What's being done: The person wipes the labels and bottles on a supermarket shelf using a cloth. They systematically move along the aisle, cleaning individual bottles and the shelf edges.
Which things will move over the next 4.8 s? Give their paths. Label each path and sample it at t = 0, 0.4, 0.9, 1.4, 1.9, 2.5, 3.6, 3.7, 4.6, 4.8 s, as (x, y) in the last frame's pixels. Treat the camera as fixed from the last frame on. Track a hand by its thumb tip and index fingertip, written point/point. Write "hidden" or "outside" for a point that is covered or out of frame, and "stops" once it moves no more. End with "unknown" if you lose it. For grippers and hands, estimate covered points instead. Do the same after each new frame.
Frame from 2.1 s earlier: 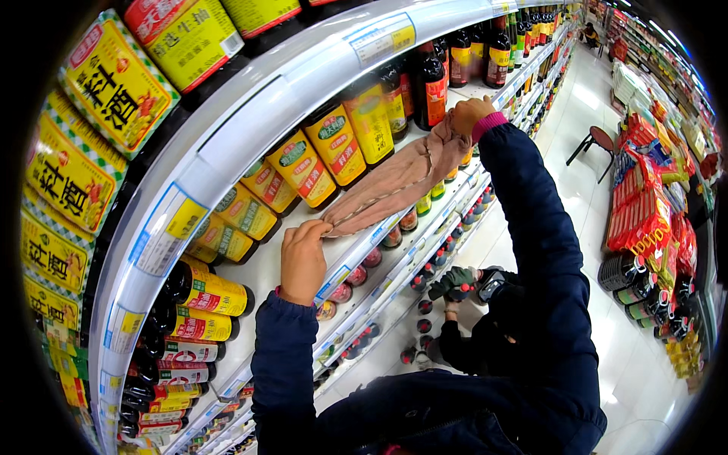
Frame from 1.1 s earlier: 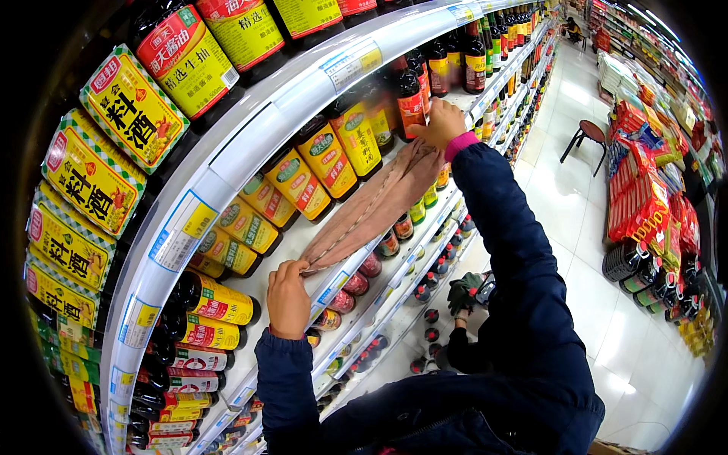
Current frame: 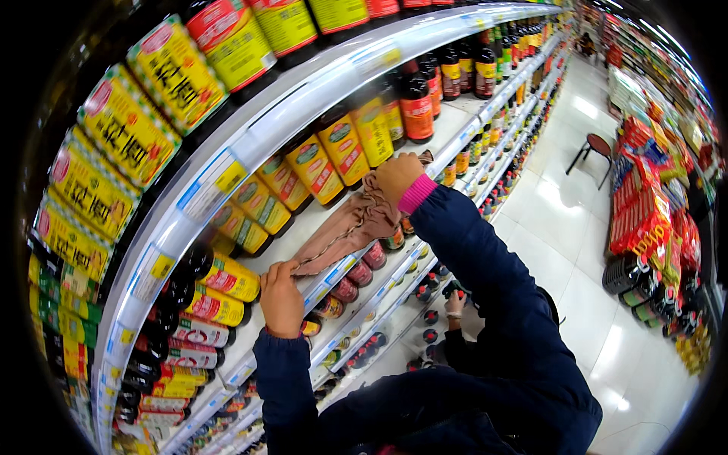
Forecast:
pinkish-brown cloth: (353, 225) (307, 280) (301, 280) (290, 308) (251, 351) (255, 338) (370, 115) (368, 120) (367, 160) (357, 184)
left hand: (288, 280)/(295, 265) (273, 296)/(274, 274) (281, 318)/(270, 294) (256, 319)/(249, 301) (256, 358)/(212, 337) (252, 346)/(233, 319) (322, 192)/(292, 168) (329, 194)/(296, 167) (329, 202)/(307, 174) (332, 197)/(323, 174)
right hand: (385, 187)/(389, 182) (307, 256)/(299, 248) (291, 255)/(282, 250) (274, 281)/(273, 273) (255, 330)/(241, 321) (270, 346)/(260, 309) (370, 96)/(379, 76) (365, 109)/(369, 83) (295, 159)/(294, 149) (286, 181)/(286, 170)

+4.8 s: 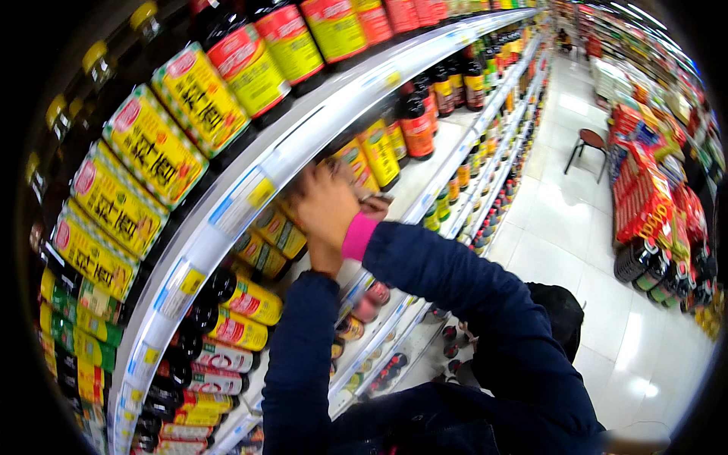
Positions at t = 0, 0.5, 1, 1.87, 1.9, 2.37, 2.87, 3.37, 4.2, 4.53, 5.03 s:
pinkish-brown cloth: (370, 202) (322, 214) (305, 288) (270, 296) (269, 297) (300, 262) (310, 270) (279, 283) (293, 297) (304, 286) (311, 274)
left hand: (346, 219)/(335, 197) (345, 241)/(322, 207) (241, 308)/(215, 285) (207, 272)/(196, 253) (208, 270)/(197, 251) (203, 270)/(192, 253) (206, 267)/(192, 249) (207, 260)/(195, 242) (206, 258)/(199, 240) (225, 249)/(218, 237) (228, 251)/(218, 240)
right hand: (302, 205)/(302, 195) (325, 211)/(314, 192) (276, 257)/(276, 249) (223, 281)/(213, 256) (219, 281)/(211, 254) (206, 275)/(200, 252) (231, 298)/(232, 263) (224, 240)/(220, 225) (232, 291)/(228, 227) (268, 275)/(261, 230) (319, 274)/(308, 252)

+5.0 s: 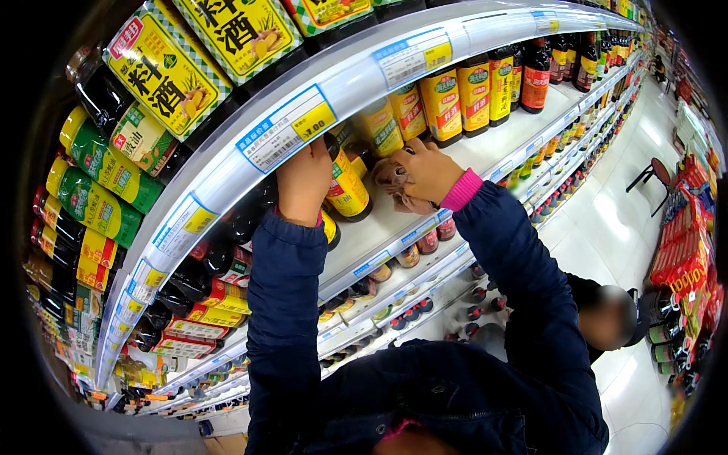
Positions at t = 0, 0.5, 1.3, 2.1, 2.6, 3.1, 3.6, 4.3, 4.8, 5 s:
pinkish-brown cloth: (398, 184) (463, 153) (454, 150) (386, 228) (355, 266) (352, 266) (352, 263) (352, 265) (346, 271) (344, 274)
soy sauce bottle with yellow-red label: (344, 185) (398, 159) (407, 129) (414, 129) stops
cooking wine bottle with yellow-green label: hidden hidden hidden (338, 184) (335, 187) (333, 189) (325, 176) (337, 163) (320, 138) (319, 136)
left hand: (323, 131)/(312, 118) (380, 101)/(368, 93) (399, 77)/(384, 67) (390, 236)/(368, 199) (348, 281)/(324, 244) (342, 280)/(314, 240) (341, 278)/(314, 236) (344, 278)/(320, 235) (340, 280)/(317, 235) (337, 281)/(315, 235)
right hand: (406, 187)/(401, 161) (478, 156)/(474, 124) (464, 161)/(462, 125) (384, 182)/(380, 173) (340, 197)/(322, 175) (345, 186)/(323, 169) (339, 180)/(318, 154) (330, 159)/(336, 127) (318, 164)/(344, 124) (319, 171)/(346, 138)

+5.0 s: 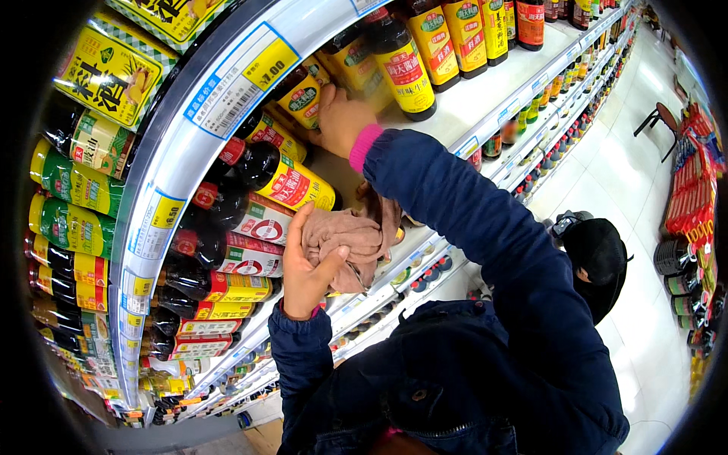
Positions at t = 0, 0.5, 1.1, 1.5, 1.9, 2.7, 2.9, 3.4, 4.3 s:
pinkish-brown cloth: (350, 241) (352, 240) (353, 235) (364, 233) (374, 220) (367, 221) (367, 238) (366, 263) (370, 288)
soy sauce bottle with yellow-red label: (293, 185) (293, 185) (293, 185) (293, 185) (293, 185) (293, 185) (293, 185) (291, 184) (293, 166)
cooking wine bottle with yellow-green label: (303, 98) (320, 92) (329, 97) (336, 106) stops
left hand: (344, 250)/(313, 204) (347, 251)/(317, 202) (349, 249)/(319, 204) (361, 246)/(327, 203) (377, 238)/(338, 201) (368, 241)/(333, 208) (372, 255)/(339, 217) (368, 285)/(338, 246) (367, 335)/(346, 278)
right hand: (309, 135)/(333, 96) (326, 120)/(338, 88) (332, 117)/(345, 100) (377, 169)/(385, 154) (353, 157)/(355, 142) (373, 174)/(363, 174) (348, 183)/(338, 151) (302, 204)/(301, 154) (361, 106)/(378, 73)

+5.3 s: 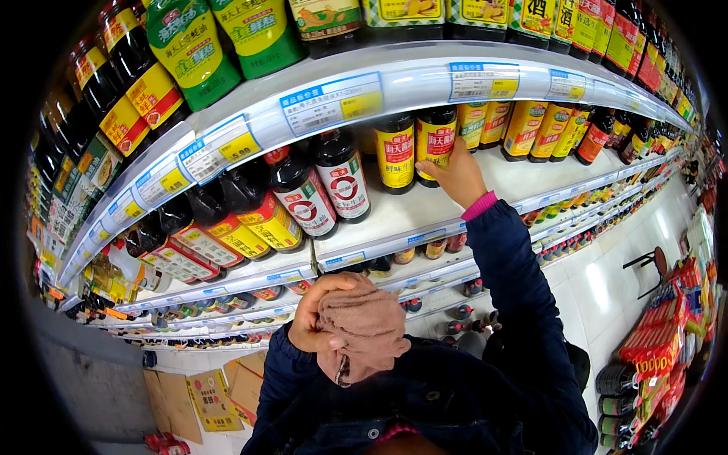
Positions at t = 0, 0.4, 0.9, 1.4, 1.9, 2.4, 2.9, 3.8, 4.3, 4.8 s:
pinkish-brown cloth: (362, 328) (358, 326) (355, 316) (370, 314) (371, 273) (361, 219) (324, 212) (335, 258) (326, 215) (289, 225)
left hand: (338, 345)/(352, 282) (340, 337)/(348, 276) (343, 325)/(341, 266) (356, 331)/(344, 275) (347, 306)/(327, 259) (350, 265)/(312, 223) (330, 245)/(292, 202) (342, 286)/(312, 239) (317, 257)/(280, 223) (286, 251)/(248, 224)
right hand: (422, 163)/(448, 143) (398, 186)/(421, 157) (381, 229)/(389, 221) (392, 292)/(377, 284) (429, 231)/(415, 204) (423, 152)/(423, 145) (352, 137)/(361, 121) (356, 213)/(339, 190) (376, 163)/(373, 143) (323, 175)/(305, 156)

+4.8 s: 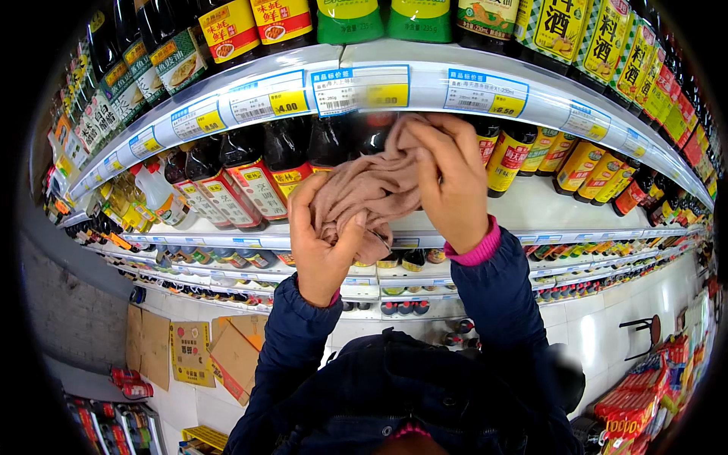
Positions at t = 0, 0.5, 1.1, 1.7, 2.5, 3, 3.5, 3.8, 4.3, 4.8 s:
pinkish-brown cloth: (373, 191) (373, 239) (448, 229) (459, 238) (464, 245) (460, 247) (459, 251) (454, 253) stops
soy sauce bottle with yellow-red label: (510, 157) (510, 157) (510, 157) (502, 153) (506, 158) (494, 149) (483, 144) (470, 136) (471, 134) (477, 138)
left hand: (355, 217)/(323, 179) (372, 249)/(347, 208) (446, 251)/(433, 205) (450, 246)/(444, 199) (452, 257)/(445, 207) (444, 265)/(436, 214) (448, 264)/(443, 214) (449, 261)/(445, 212) (445, 263)/(438, 214) (436, 270)/(434, 221)
right hand: (423, 154)/(416, 130) (419, 214)/(411, 195) (461, 224)/(462, 197) (486, 173)/(510, 154) (491, 180)/(526, 164) (475, 176)/(499, 165) (464, 169)/(489, 160) (453, 162)/(478, 155) (456, 160)/(469, 167) (453, 173)/(463, 158)

